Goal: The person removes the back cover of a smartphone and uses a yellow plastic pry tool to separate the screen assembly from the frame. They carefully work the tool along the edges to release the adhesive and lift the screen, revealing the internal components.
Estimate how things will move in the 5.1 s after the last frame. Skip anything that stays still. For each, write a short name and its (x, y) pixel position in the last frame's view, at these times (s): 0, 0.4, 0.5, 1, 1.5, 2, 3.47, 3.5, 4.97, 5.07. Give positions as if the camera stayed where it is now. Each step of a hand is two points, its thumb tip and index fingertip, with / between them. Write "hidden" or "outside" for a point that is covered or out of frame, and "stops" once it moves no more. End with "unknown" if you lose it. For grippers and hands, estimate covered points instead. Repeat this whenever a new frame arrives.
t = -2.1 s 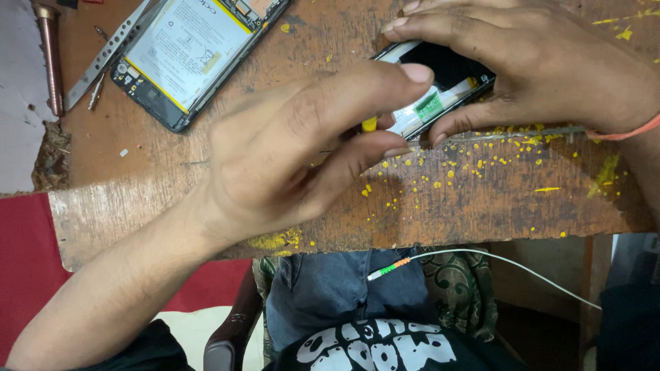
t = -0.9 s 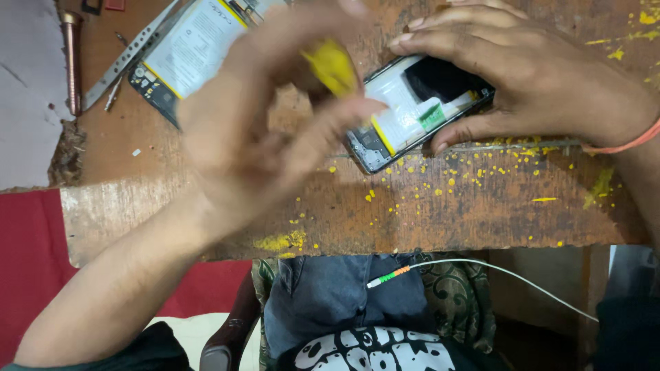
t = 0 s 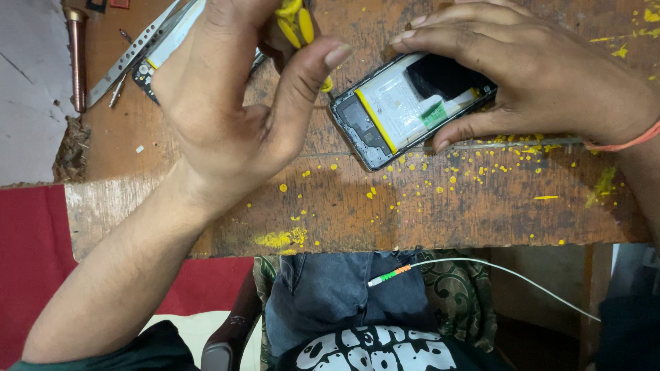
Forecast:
black OPPO smartphone with green battery tab: (415, 103) (417, 95) (417, 95) (422, 101) (448, 118) (459, 133) (570, 51) stops
yellow screwdriver: (302, 36) (285, 48) (257, 27) outside (521, 41) (521, 60) (585, 104) (588, 106) (530, 93) (521, 96)
left hand: (311, 61)/outside (330, 70)/(281, 6) (318, 54)/outside outside (508, 61)/outside (504, 87)/outside (546, 137)/outside (552, 142)/outside (544, 122)/(587, 48) (538, 119)/(572, 55)
right hand: (449, 159)/(405, 49) (474, 141)/(444, 13) (494, 127)/(470, 11) (497, 114)/(471, 17) (493, 118)/(474, 45) (491, 128)/(457, 50) unknown

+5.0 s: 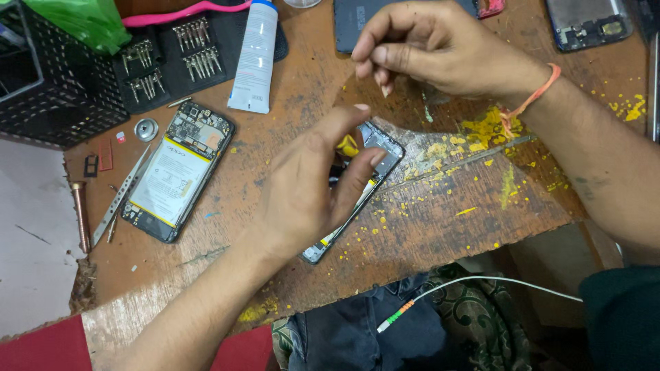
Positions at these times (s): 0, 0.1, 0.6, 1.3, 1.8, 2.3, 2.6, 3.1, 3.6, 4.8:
black OPPO smartphone with green battery tab: (369, 177) (369, 177) (369, 177) (358, 191) (368, 195) (386, 180) (320, 260) (348, 152) (322, 272) (319, 272)
yellow screwdriver: (348, 147) (347, 149) (348, 154) (348, 147) (364, 156) (385, 148) (393, 145) hidden hidden (369, 159)
left hand: (382, 157)/(352, 115) (379, 156)/(351, 120) (381, 165)/(358, 107) (376, 164)/(353, 119) (384, 166)/(362, 129) (389, 159)/(386, 125) (408, 159)/(410, 123) (399, 179)/(435, 153) (402, 186)/(397, 144) (401, 187)/(408, 144)
right hand: (381, 54)/(363, 54) (381, 52)/(363, 55) (375, 107)/(356, 78) (409, 179)/(346, 126) (405, 188)/(353, 129) (398, 179)/(355, 132) (387, 166)/(359, 140) (381, 165)/(334, 142) stops

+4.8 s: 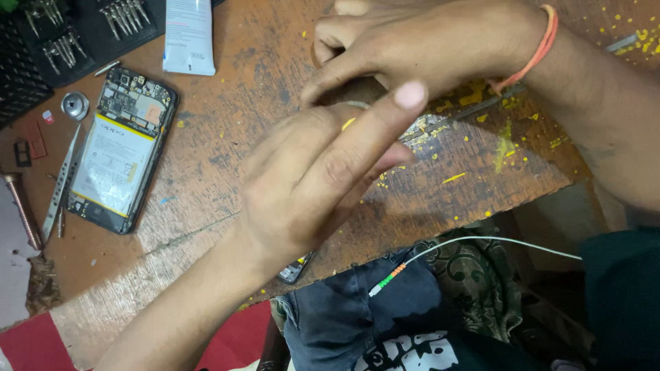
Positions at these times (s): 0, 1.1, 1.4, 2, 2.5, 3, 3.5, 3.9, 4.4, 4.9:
black OPPO smartphone with green battery tab: (295, 268) (330, 207) (352, 181) (298, 258) (299, 267) (305, 259) (299, 270) (320, 203) (325, 206) (330, 209)
yellow screwdriver: (349, 124) (333, 122) (341, 123) (357, 126) (370, 129) (344, 117) (317, 105) (294, 96) (316, 109) (341, 107)
left hand: (391, 157)/(398, 102) (367, 131)/(337, 83) (384, 126)/(367, 62) (368, 142)/(368, 67) (394, 148)/(388, 90) (386, 139)/(398, 86) (383, 146)/(392, 102) (347, 103)/(273, 51) (367, 114)/(315, 72) (356, 131)/(328, 75)
right hand: (369, 123)/(312, 92) (392, 154)/(352, 80) (383, 151)/(358, 96) (381, 153)/(353, 96) (377, 134)/(344, 83) (377, 145)/(355, 99) (379, 121)/(333, 96) (397, 161)/(354, 105) (396, 162)/(368, 106) (389, 155)/(363, 102)

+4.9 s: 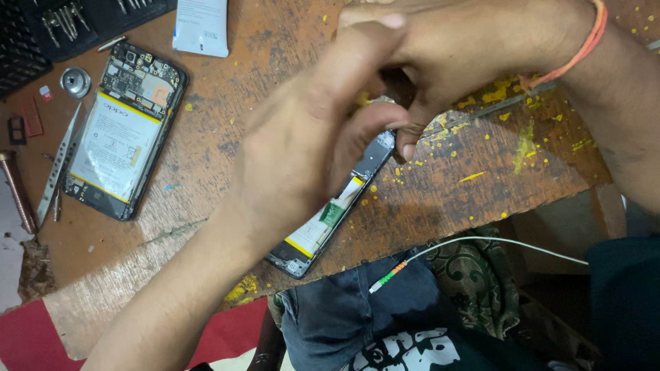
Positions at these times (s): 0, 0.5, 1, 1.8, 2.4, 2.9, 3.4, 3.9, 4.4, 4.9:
black OPPO smartphone with green battery tab: (335, 204) (341, 205) (333, 202) (344, 207) (342, 210) (337, 206) (324, 182) (344, 190) (360, 160) (356, 158)
yellow screwdriver: (362, 100) (401, 65) (344, 86) (353, 86) (366, 67) (370, 54) (277, 64) (224, 70) (243, 36) (243, 36)
left hand: (373, 126)/(355, 65) (374, 105)/(360, 25) (375, 110)/(372, 24) (388, 104)/(372, 20) (375, 103)/(363, 26) (357, 110)/(343, 42) (274, 46)/(226, 20) (227, 69)/(158, 19) (316, 127)/(292, 113) (346, 204)/(297, 125)
right hand: (398, 152)/(374, 96) (398, 145)/(381, 107) (403, 152)/(376, 105) (407, 154)/(381, 106) (409, 152)/(392, 106) (406, 152)/(382, 104) (418, 152)/(336, 90) (446, 158)/(354, 99) (436, 140)/(354, 63) (436, 143)/(356, 67)

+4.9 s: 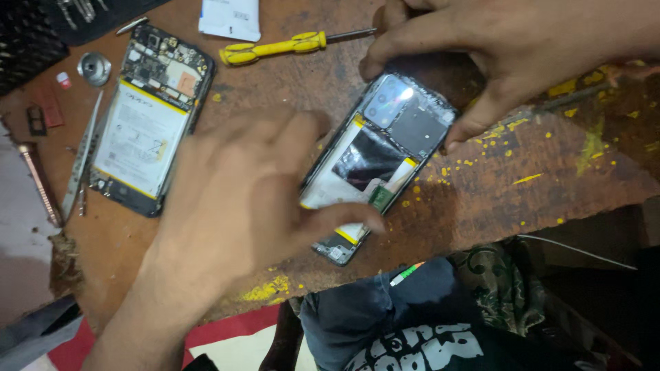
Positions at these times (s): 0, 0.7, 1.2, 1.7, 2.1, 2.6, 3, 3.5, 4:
black OPPO smartphone with green battery tab: (375, 165) (343, 61) (328, 49) (327, 47) (330, 64) (333, 63) (329, 61) (372, 114) (327, 90)
left hand: (366, 217)/(314, 132) (388, 174)/outside (373, 156)/(205, 4) (374, 163)/outside (359, 127)/outside (249, 91)/(260, 35) (256, 86)/(261, 34) (327, 121)/outside (246, 70)/(240, 4)
right hand: (459, 146)/(374, 66) (398, 101)/(332, 16) (391, 101)/(327, 61) (385, 113)/(318, 54) (388, 99)/(335, 43) (375, 48)/(317, 3) (371, 46)/outside (357, 82)/(316, 40) (353, 40)/(307, 75)

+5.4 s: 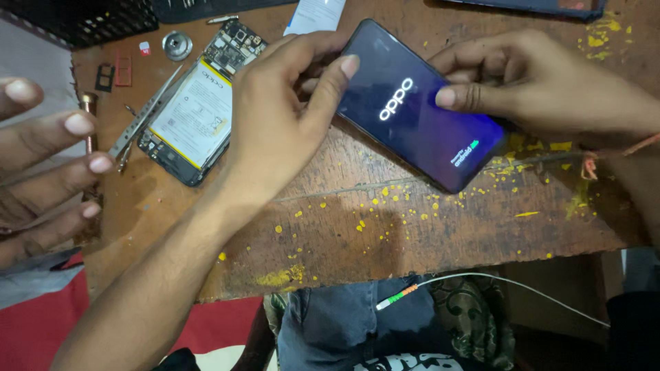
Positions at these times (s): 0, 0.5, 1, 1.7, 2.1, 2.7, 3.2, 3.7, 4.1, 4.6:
black OPPO smartphone with green battery tab: (415, 107) (416, 113) (409, 114) (416, 103) (403, 96) (404, 104) (406, 109) (436, 60) (514, 22) (536, 49)
left hand: (348, 66)/(341, 42) (342, 49)/(342, 48) (339, 49)/(338, 44) (328, 43)/(326, 32) (313, 47)/(317, 28) (323, 61)/(334, 51) (327, 59)/(336, 57) (387, 111)/outside (426, 170)/(442, 118) (428, 194)/(452, 160)
right hand: (437, 99)/(419, 85) (435, 113)/(420, 95) (435, 110)/(416, 94) (455, 94)/(438, 80) (440, 89)/(431, 69) (436, 99)/(418, 94) (436, 104)/(418, 93) (484, 39)/(442, 61) outside/(432, 55) outside/(445, 58)

